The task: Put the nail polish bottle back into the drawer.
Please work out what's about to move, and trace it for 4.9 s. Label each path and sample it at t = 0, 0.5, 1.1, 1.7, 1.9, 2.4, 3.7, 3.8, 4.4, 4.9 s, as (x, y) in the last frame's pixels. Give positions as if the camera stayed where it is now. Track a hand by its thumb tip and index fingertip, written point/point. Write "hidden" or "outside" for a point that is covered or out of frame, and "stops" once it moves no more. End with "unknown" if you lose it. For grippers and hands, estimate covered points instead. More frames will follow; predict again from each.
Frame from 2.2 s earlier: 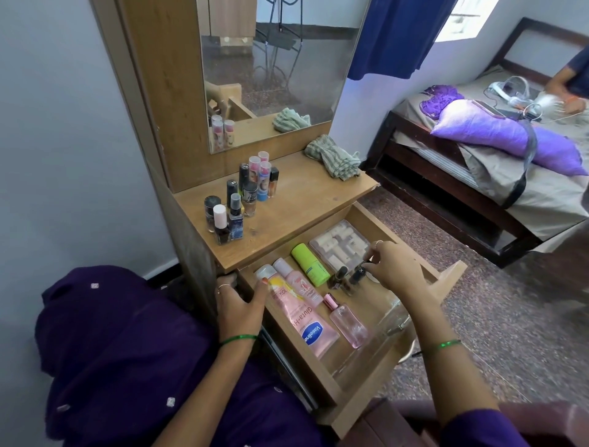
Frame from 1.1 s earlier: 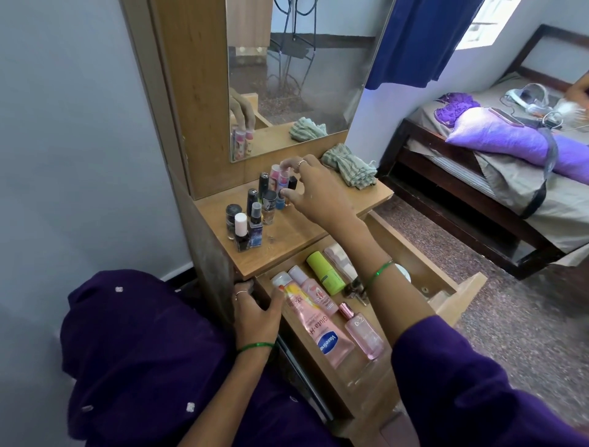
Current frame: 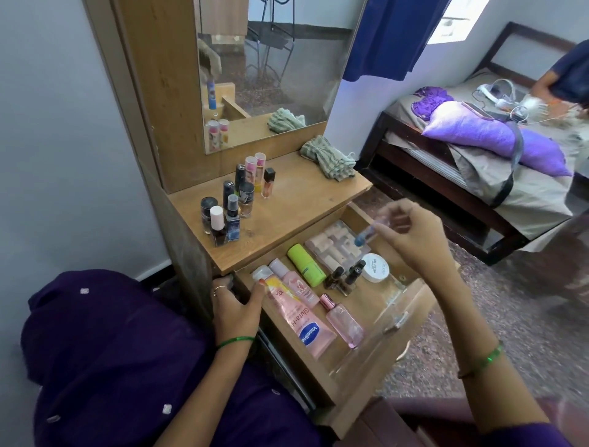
blue lip balm tube with pink cap: (370, 232) (364, 261) stops
pair of pink lip balm tubes: (255, 171) (255, 171) (255, 171) (252, 171) (252, 162) (379, 192) (372, 270) stops
right hand: (375, 226)/(377, 218) (368, 258)/(371, 253) (361, 221)/(358, 212) (254, 164)/(241, 165) (267, 156)/(244, 155) (399, 191)/(380, 178) (375, 270)/(376, 251) (379, 270)/(379, 250) (367, 274)/(369, 255) (365, 278)/(369, 262)

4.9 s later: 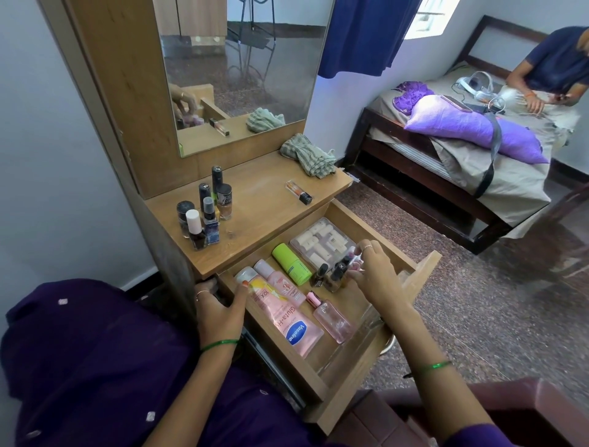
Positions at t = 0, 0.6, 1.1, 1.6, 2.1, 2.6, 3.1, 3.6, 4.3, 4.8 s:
slim peach bottle with black cap: (299, 193) (299, 192) (364, 206) (355, 273) (356, 272) hidden hidden hidden hidden hidden
clear nail polish bottle with wide black cap: (225, 202) (225, 202) (225, 202) (225, 202) (225, 202) (225, 202) (240, 208) (360, 261) (332, 285) hidden
right hand: (350, 274)/(353, 257) (307, 197)/(315, 195) (362, 206)/(371, 211) (366, 272)/(368, 270) (360, 275)/(368, 266) (244, 216)/(232, 178) (234, 211)/(240, 199) (352, 258)/(357, 249) (327, 287)/(331, 279) (255, 240)/(259, 219)

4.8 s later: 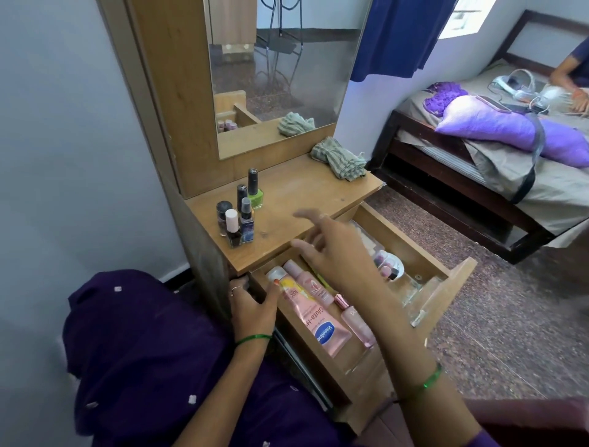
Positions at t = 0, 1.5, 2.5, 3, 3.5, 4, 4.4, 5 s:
blue nail polish bottle: (247, 222) (380, 284) (373, 288) (368, 291) (368, 291) hidden hidden hidden
dark nail polish bottle with white cap: (233, 228) (233, 228) (233, 228) (238, 220) (353, 245) (375, 292) (369, 297) hidden
right hand: (289, 239)/(292, 219) (381, 285)/(387, 282) (315, 249)/(281, 231) (223, 214)/(239, 203) (347, 241)/(353, 235) (383, 290)/(379, 287) (376, 295)/(372, 292) (293, 248)/(282, 227)

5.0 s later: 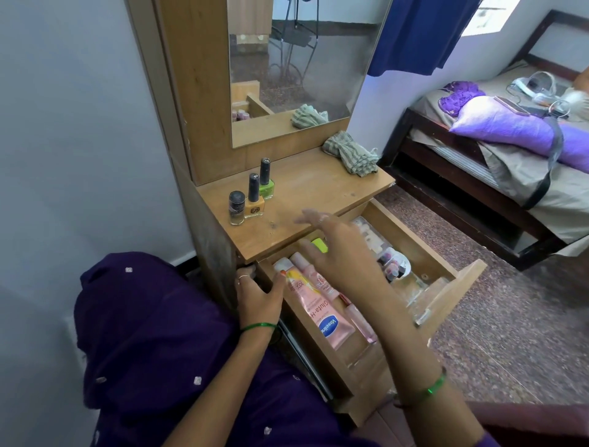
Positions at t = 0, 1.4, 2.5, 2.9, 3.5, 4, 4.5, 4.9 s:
yellow nail polish bottle with black cap: (254, 195) (436, 271) (427, 269) stops
green nail polish bottle with black cap: (265, 179) (265, 179) (265, 179) (263, 184) (465, 246) (423, 283) stops
right hand: (303, 239)/(293, 218) (439, 261)/(438, 260) (342, 194)/(341, 183) (273, 177)/(257, 167) (472, 241)/(472, 237) (422, 276)/(426, 281) (428, 271)/(432, 276) (322, 207)/(326, 200)

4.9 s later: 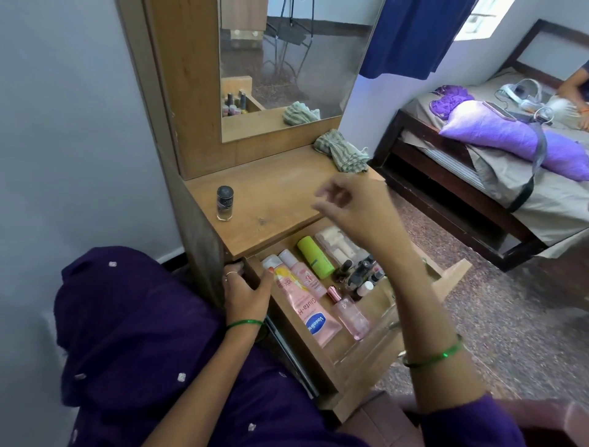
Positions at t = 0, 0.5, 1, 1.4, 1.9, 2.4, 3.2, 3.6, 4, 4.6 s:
green nail polish bottle with black cap: (413, 281) (427, 274) stops
clear nail polish bottle with wide black cap: (225, 203) (236, 212) (426, 253) (404, 263) (399, 274) (395, 281) hidden hidden (392, 286) (394, 281)
right hand: (311, 203)/(315, 197) (240, 214)/(234, 211) (421, 255)/(420, 250) (395, 264)/(407, 260) (394, 277)/(400, 267) (393, 279)/(396, 269) (388, 290)/(383, 285) (386, 289)/(383, 286) (393, 285)/(397, 283) (402, 283)/(398, 283)

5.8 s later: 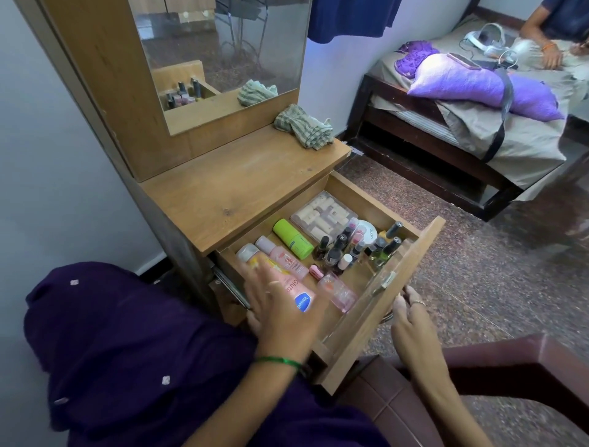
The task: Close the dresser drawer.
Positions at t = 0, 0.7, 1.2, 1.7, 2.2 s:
wooden dresser drawer: (327, 271) (307, 252) (277, 218) (271, 224) (271, 223)
left hand: (332, 282)/(257, 248) (328, 331)/(332, 274) (270, 267)/(257, 212) (225, 242)/(226, 216) (222, 258)/(225, 218)
right hand: (399, 297)/(387, 284) (370, 274)/(361, 264) (312, 231)/(321, 214) (277, 229)/(293, 198) (285, 237)/(288, 198)

